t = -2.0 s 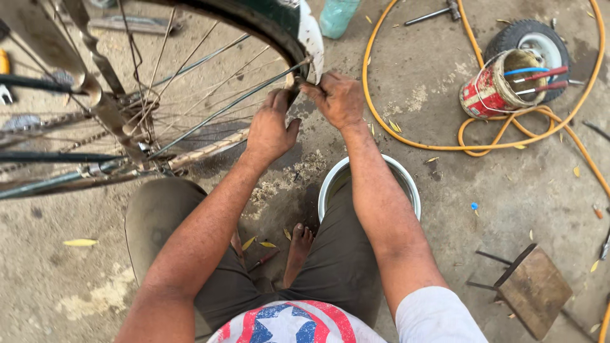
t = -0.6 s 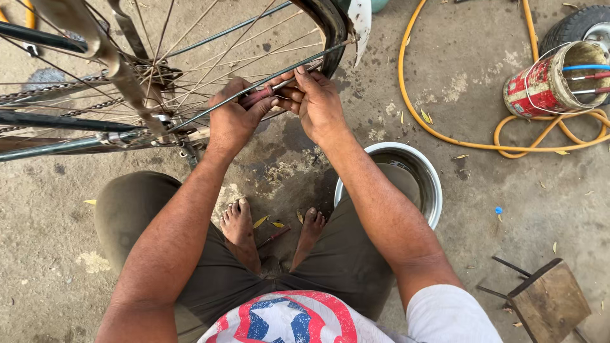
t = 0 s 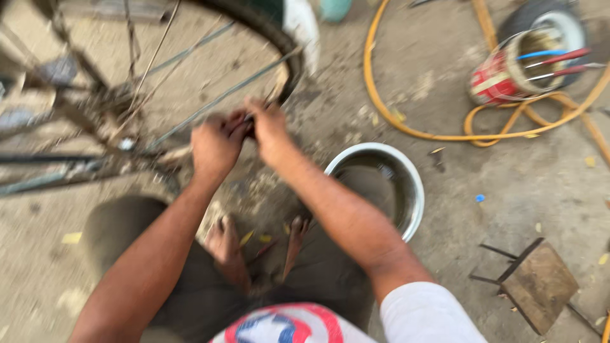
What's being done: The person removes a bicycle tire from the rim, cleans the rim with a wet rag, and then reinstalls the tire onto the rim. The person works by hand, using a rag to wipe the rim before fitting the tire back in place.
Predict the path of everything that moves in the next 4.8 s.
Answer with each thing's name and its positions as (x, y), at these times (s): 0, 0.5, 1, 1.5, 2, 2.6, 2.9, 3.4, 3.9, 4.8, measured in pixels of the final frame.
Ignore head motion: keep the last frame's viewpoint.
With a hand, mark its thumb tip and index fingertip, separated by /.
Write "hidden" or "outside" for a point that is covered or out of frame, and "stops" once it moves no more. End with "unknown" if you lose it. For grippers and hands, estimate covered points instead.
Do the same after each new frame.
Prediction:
red-handled screwdriver: (240, 122) (269, 127) (294, 132) (276, 137) (248, 118) (250, 138) (253, 140) (286, 140) (296, 129) (312, 111)
spoked bicycle wheel with black tire: (148, 95) (146, 94) (151, 106) (149, 95) (151, 100) (150, 110) (152, 108) stops
left hand: (245, 125)/(230, 131) (283, 153)/(292, 168) (310, 144)/(313, 159) (282, 154)/(280, 160) (232, 111)/(218, 105) (254, 147)/(252, 157) (262, 149)/(257, 169) (299, 164)/(298, 165) (322, 159)/(317, 157) (350, 159)/(343, 155)
right hand: (250, 99)/(246, 110) (259, 140)/(265, 136) (280, 117)/(288, 114) (274, 105)/(269, 111) (267, 95)/(257, 103) (249, 105)/(261, 107) (253, 109)/(261, 111) (260, 125)/(275, 128) (275, 133)/(289, 129) (306, 108)/(311, 106)

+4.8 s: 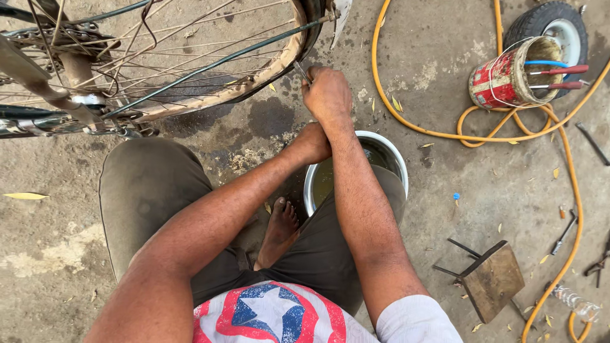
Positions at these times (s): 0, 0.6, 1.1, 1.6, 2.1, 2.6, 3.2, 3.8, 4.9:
red-handled screwdriver: (310, 88) (339, 78) (333, 69) (320, 40) (282, 59) (242, 80) (273, 86) (303, 92) (306, 91)
spoked bicycle wheel with black tire: (129, 57) (132, 49) (133, 43) (134, 49) (134, 53) (127, 53) (133, 52) (133, 52) (138, 48)
left hand: (342, 145)/(335, 139) (280, 95)/(267, 68) (292, 89)/(287, 51) (292, 87)/(290, 36) (268, 84)/(270, 53) (220, 68)/(210, 54) (290, 138)/(266, 73) (360, 168)/(360, 109) (279, 74)/(279, 61)
right hand: (304, 83)/(310, 81) (324, 61)/(321, 53) (317, 47)/(323, 41) (312, 38)/(321, 34) (265, 82)/(259, 89) (265, 56)/(253, 70) (275, 73)/(257, 76) (307, 102)/(302, 88) (303, 97)/(312, 100)

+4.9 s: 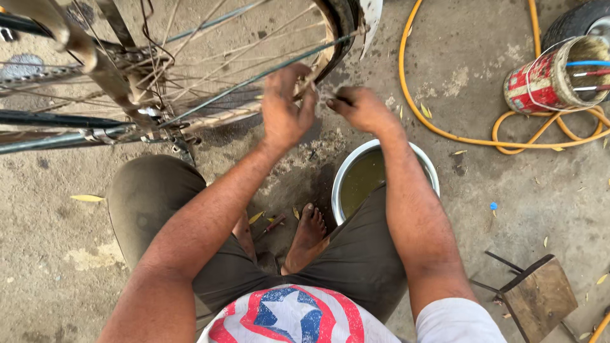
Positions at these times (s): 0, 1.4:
red-handled screwdriver: (335, 101) (273, 98)
spoked bicycle wheel with black tire: (186, 67) (179, 77)
left hand: (310, 85)/(309, 73) (251, 82)/(242, 77)
right hand: (331, 106)/(341, 109) (302, 79)/(289, 88)

